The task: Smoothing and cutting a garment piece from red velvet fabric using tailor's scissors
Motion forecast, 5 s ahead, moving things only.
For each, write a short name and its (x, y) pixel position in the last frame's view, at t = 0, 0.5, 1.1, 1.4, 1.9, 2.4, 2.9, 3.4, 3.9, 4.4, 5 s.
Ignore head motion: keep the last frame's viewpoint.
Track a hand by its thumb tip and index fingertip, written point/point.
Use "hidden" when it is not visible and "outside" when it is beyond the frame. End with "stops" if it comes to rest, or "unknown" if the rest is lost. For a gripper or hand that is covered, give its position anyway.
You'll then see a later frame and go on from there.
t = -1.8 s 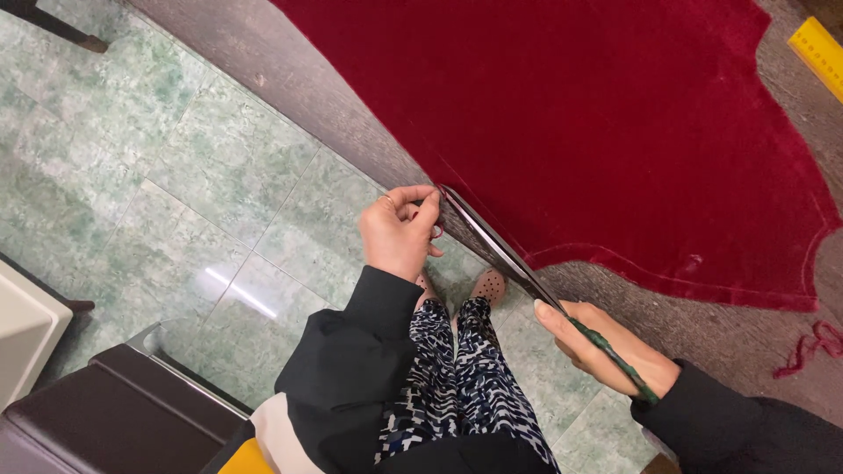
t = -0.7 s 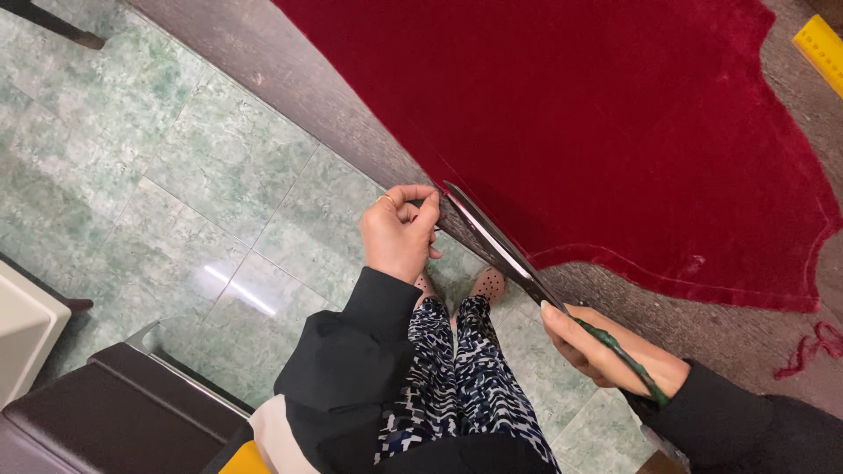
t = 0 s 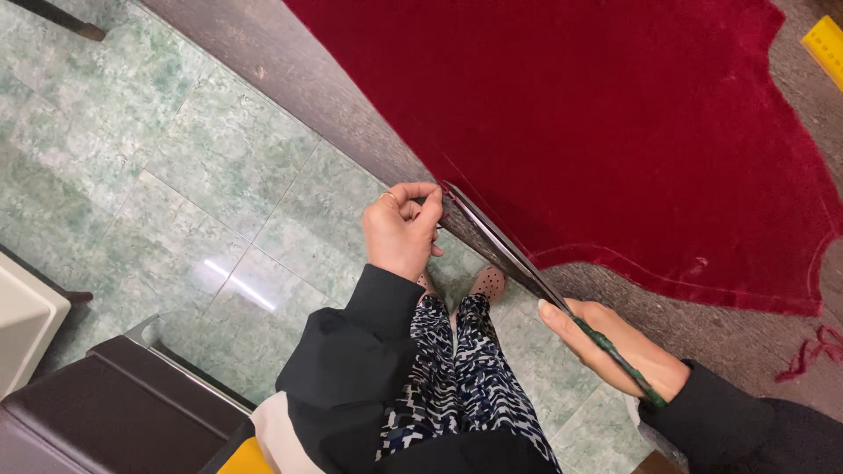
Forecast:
green-handled tailor's scissors: (547, 292) (546, 292) (542, 287) (540, 286) (542, 285) (538, 281) (544, 283) (527, 267) (525, 268) (527, 262) (519, 256)
thin red velvet trimming: (441, 191) (444, 191) (442, 190) (440, 189) (440, 188) (440, 184) (439, 184) (436, 182) (432, 178) stops
left hand: (437, 193)/(439, 199) (444, 194)/(441, 199) (440, 198)/(441, 205) (442, 192)/(438, 203) (439, 196)/(439, 211) (441, 191)/(438, 214) (440, 194)/(433, 235) (437, 196)/(435, 199) stops
right hand: (541, 307)/(579, 333) (537, 309)/(577, 331) (531, 302)/(574, 326) (531, 303)/(573, 326) (528, 301)/(573, 328) (529, 296)/(577, 318) (530, 298)/(577, 324) (523, 278)/(524, 315) (521, 280)/(534, 323) (519, 275)/(536, 318) (510, 263)/(536, 310)

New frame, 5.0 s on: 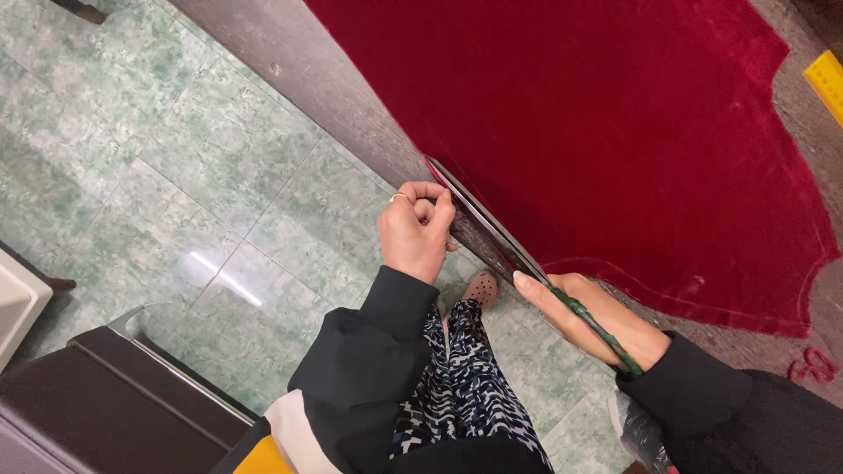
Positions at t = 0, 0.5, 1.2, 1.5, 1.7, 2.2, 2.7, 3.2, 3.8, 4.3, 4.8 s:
green-handled tailor's scissors: (526, 266) (520, 254) (519, 253) (522, 251) (518, 244) (530, 266) (612, 324) (688, 367) (813, 405) outside outside
tangled red velvet scrap: (814, 366) (814, 366) (814, 366) (814, 366) (814, 366) (814, 366) (814, 366) (814, 366) (814, 366) (832, 370) (815, 356)
thin red velvet trimming: (441, 183) (441, 182) (442, 183) (442, 183) (443, 182) (415, 166) (394, 164) (436, 160) (511, 153) outside hidden
left hand: (443, 198)/(443, 201) (442, 198)/(442, 202) (443, 198)/(444, 202) (445, 199)/(444, 202) (445, 198)/(445, 201) (419, 187)/(419, 188) (419, 160)/(398, 151) (357, 120)/(359, 112) (505, 149)/(487, 139) outside outside
right hand: (517, 272)/(540, 320) (512, 266)/(534, 312) (508, 265)/(533, 309) (504, 261)/(543, 313) (502, 256)/(541, 304) (523, 283)/(555, 323) (603, 341)/(646, 380) (684, 378)/(684, 431) (810, 420)/(782, 459) outside outside

